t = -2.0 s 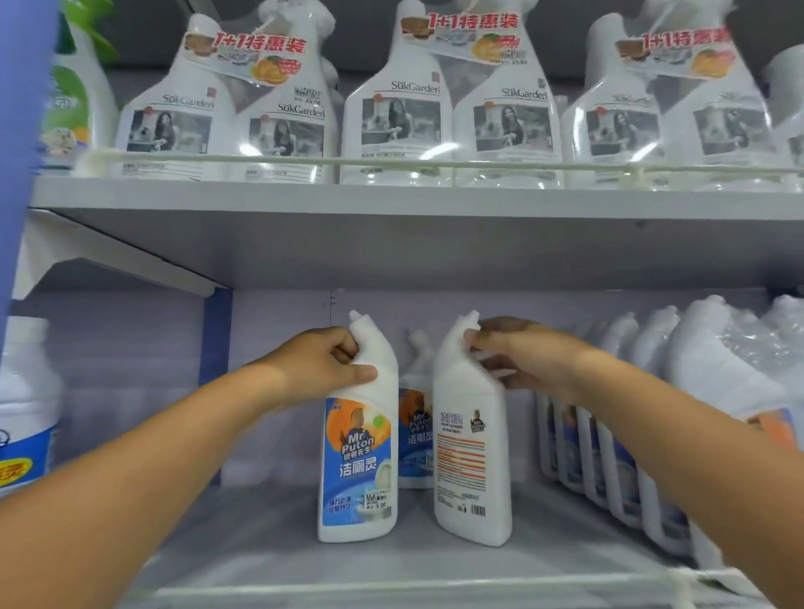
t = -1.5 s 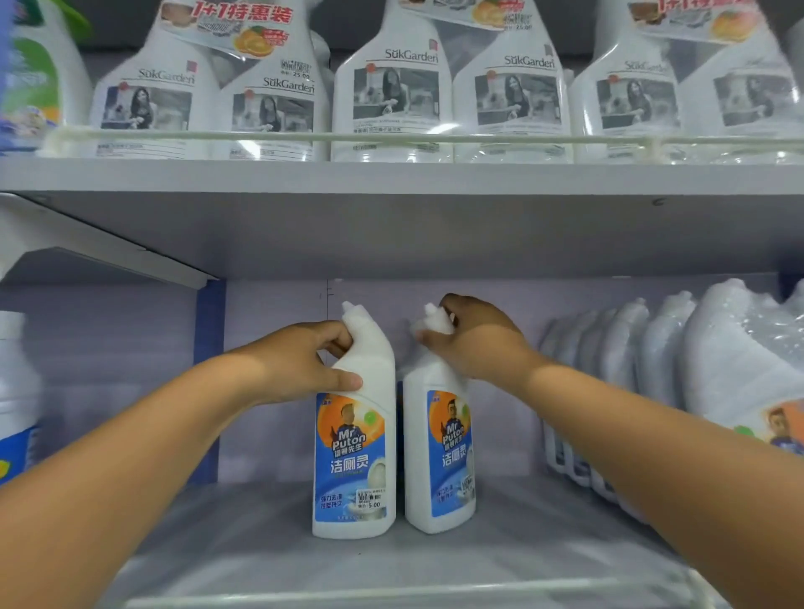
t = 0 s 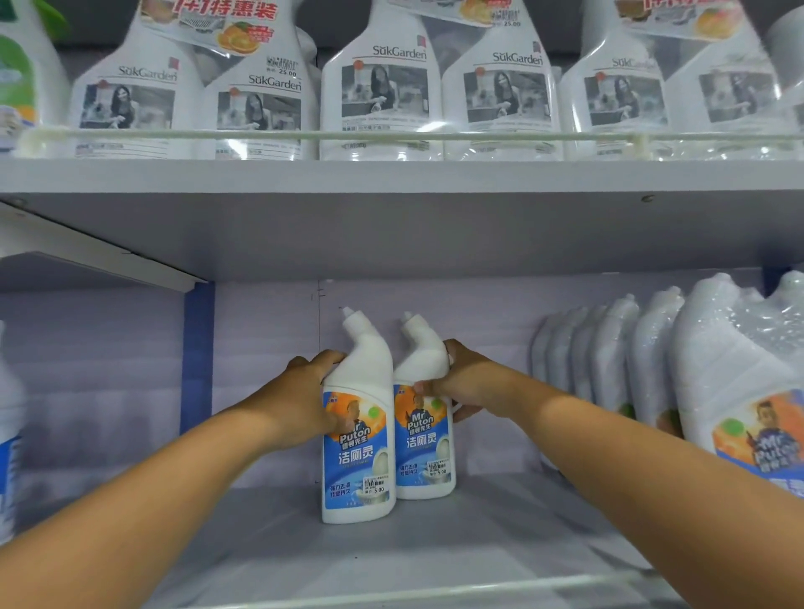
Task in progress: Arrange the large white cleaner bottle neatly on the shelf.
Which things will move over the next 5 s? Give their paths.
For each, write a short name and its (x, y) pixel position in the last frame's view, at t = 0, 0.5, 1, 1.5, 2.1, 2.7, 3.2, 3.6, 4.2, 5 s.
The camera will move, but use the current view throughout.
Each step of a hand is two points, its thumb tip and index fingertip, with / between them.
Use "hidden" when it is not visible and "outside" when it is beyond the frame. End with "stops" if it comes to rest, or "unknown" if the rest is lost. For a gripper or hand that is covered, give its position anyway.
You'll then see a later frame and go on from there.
white angled-neck cleaner bottle: (359, 427) (358, 428) (358, 426) (359, 425) (359, 424) (357, 416) (381, 424) stops
left hand: (354, 422)/(352, 362) (324, 350)/(353, 410) (320, 359)/(351, 411) (317, 361)/(353, 420) (346, 427)/(340, 376) (351, 422)/(323, 377) outside outside outside unknown
right hand: (410, 388)/(425, 362) (405, 407)/(407, 403) (407, 406)/(408, 406) (408, 406)/(410, 407) (418, 410)/(435, 398) (427, 410)/(456, 394) outside outside outside outside

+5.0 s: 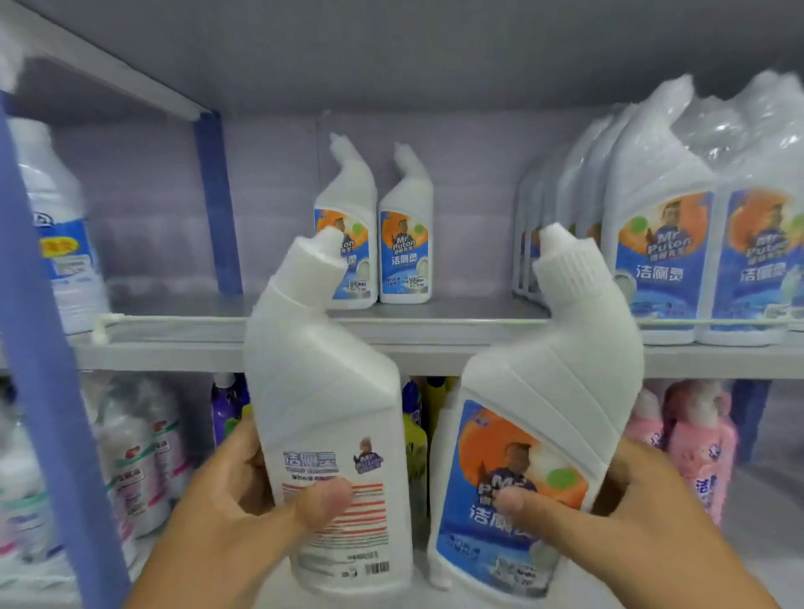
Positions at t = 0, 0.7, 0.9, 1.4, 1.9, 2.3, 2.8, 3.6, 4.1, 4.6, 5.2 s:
white angled-neck cleaner bottle: (329, 427) (292, 211) (306, 231) (317, 238) (310, 235) (308, 230) (339, 236) (344, 238) (336, 237) (342, 244) (342, 247)
white angled-neck cleaner bottle: (538, 427) (422, 214) (416, 235) (415, 235) (420, 237) (415, 235) (408, 234) (406, 235) (405, 237) (409, 241) (408, 242)
left hand: (376, 568)/(333, 425) (314, 223)/(294, 203) (327, 242)/(308, 221) (308, 157)/(309, 162) (339, 143)/(317, 147) (319, 190)/(333, 170) (369, 208)/(342, 178) (360, 229)/(349, 177) (350, 229)/(343, 177) (278, 160)/(329, 232) (304, 175)/(356, 217)
right hand: (493, 520)/(491, 452) (407, 237)/(415, 228) (404, 251)/(417, 241) (408, 193)/(420, 193) (422, 170)/(422, 165) (412, 198)/(421, 170) (402, 199)/(413, 173) (398, 199)/(411, 166) (400, 227)/(412, 212) (450, 158)/(413, 199) (444, 170)/(401, 208)

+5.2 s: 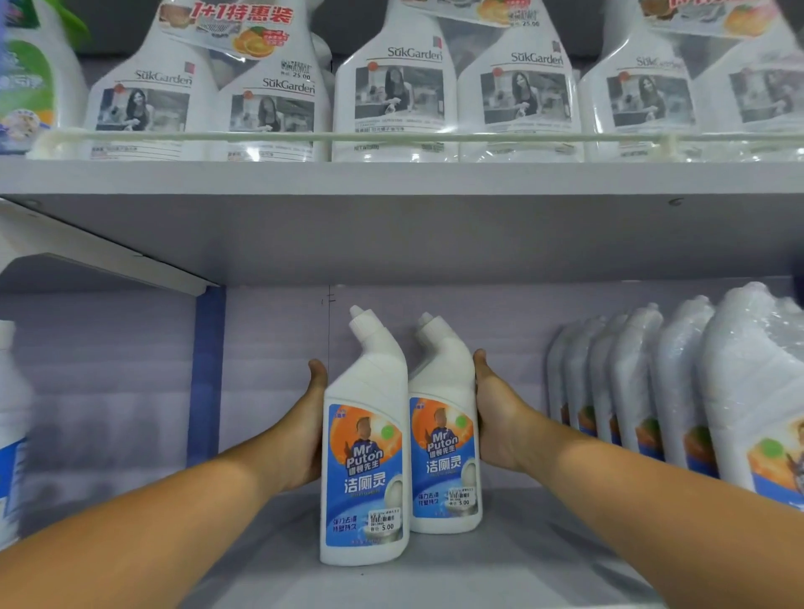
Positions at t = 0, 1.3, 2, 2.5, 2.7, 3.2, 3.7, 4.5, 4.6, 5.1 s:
white angled-neck cleaner bottle: (366, 448) (392, 444) stops
white angled-neck cleaner bottle: hidden outside outside outside outside outside outside (349, 466) stops
white angled-neck cleaner bottle: hidden outside outside outside outside outside outside (485, 453) stops
left hand: (322, 359)/(383, 408) (364, 446)/(321, 410) outside outside outside outside outside (359, 441)/(350, 426) (356, 439)/(349, 427) (340, 329)/(362, 345)
right hand: (478, 349)/(429, 388) (483, 440)/(504, 429) outside outside outside outside outside (479, 464)/(479, 435) (479, 464)/(480, 440) (460, 330)/(457, 333)

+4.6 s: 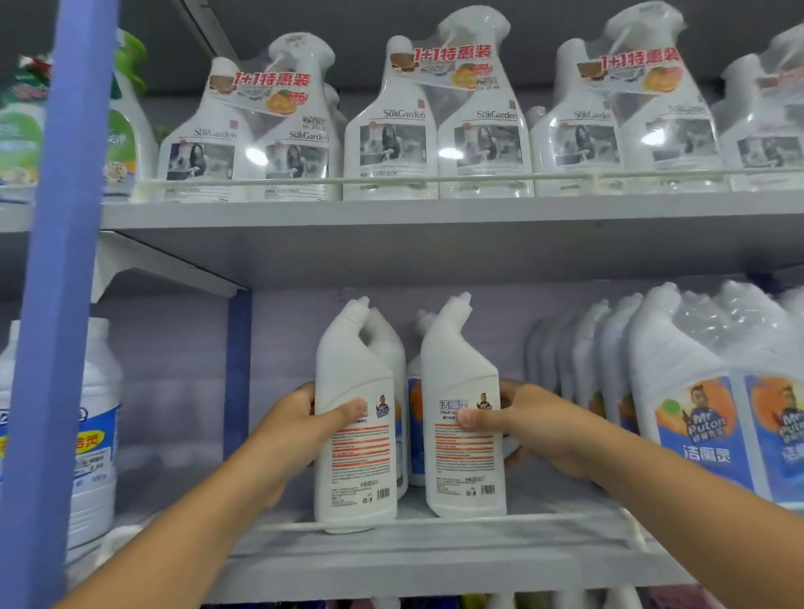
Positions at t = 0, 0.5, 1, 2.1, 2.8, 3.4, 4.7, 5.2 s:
white angled-neck cleaner bottle: (356, 427) (356, 426) (349, 429) (366, 429) (371, 424) (371, 425) stops
white angled-neck cleaner bottle: (462, 417) (464, 419) (451, 423) (452, 421) (444, 416) stops
left hand: (364, 404)/(358, 396) (350, 322)/(367, 335) (377, 311)/(364, 326) (375, 427)/(366, 356) (377, 422)/(367, 355) (348, 353)/(332, 342) (340, 332)/(385, 377) (329, 342)/(376, 392)
right hand: (455, 421)/(458, 406) (442, 321)/(442, 325) (417, 321)/(435, 313) (445, 388)/(452, 364) (434, 390)/(449, 367) (444, 352)/(456, 357) (472, 324)/(430, 348) (477, 333)/(432, 364)

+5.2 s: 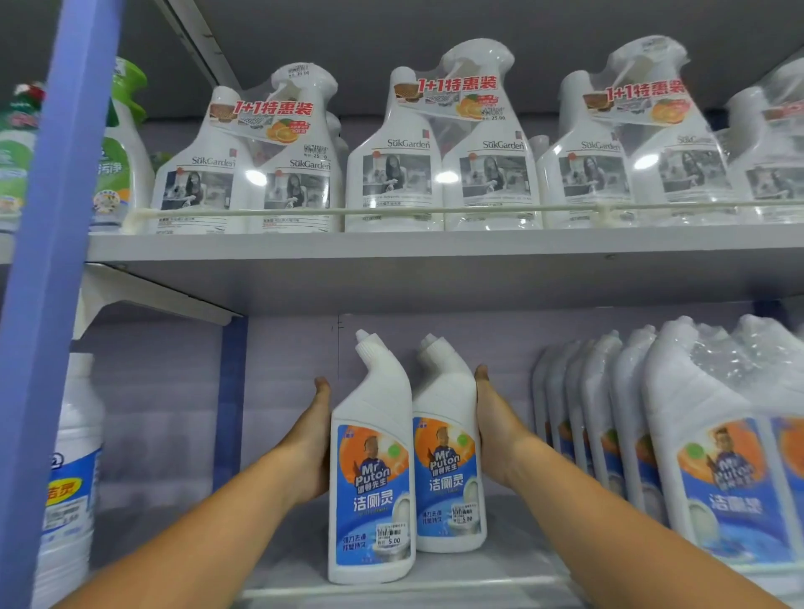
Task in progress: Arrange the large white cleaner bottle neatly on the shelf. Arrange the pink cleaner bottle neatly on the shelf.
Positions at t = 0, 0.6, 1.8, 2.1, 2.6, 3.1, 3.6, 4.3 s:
left hand: (327, 375)/(376, 429) (361, 467)/(341, 447) outside outside outside outside outside outside
right hand: (482, 365)/(436, 397) (451, 458)/(461, 447) outside outside outside outside outside outside

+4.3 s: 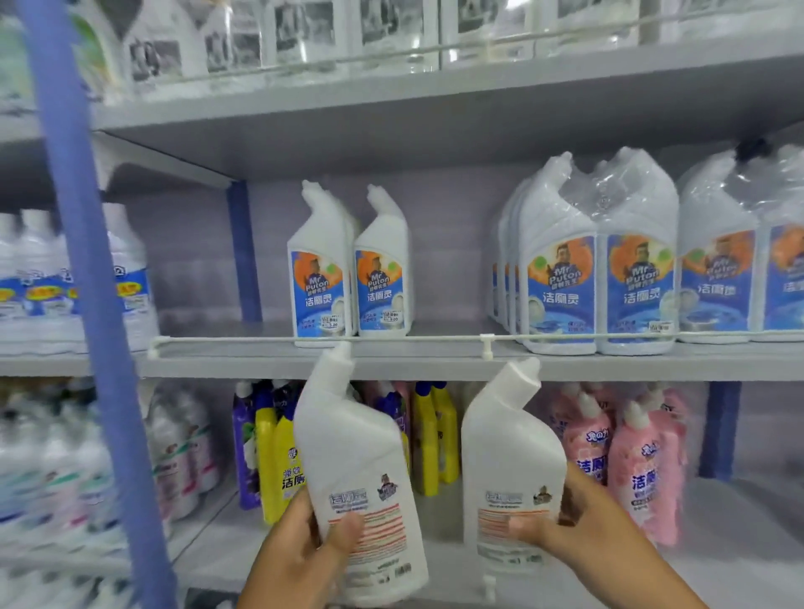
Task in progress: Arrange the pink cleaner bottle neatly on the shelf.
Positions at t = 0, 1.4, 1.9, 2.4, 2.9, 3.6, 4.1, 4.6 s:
white angled-neck cleaner bottle: (358, 483) (357, 275) (365, 279) (375, 278) (390, 280) (374, 278) stops
white angled-neck cleaner bottle: (513, 475) (437, 274) (449, 276) (462, 280) (463, 280) (453, 281) (450, 280) (443, 279)
left hand: (364, 520)/(353, 481) (357, 280)/(361, 270) (364, 202)/(363, 207) (398, 192)/(368, 205) (403, 193)/(388, 174) (396, 210)/(372, 181) (391, 237)/(378, 197) (387, 233)/(376, 187)
right hand: (508, 536)/(510, 463) (423, 289)/(435, 280) (433, 211)/(455, 209) (429, 193)/(455, 175) (441, 197)/(447, 204) (435, 197)/(448, 193) (432, 197)/(445, 194) (426, 192)/(439, 197)

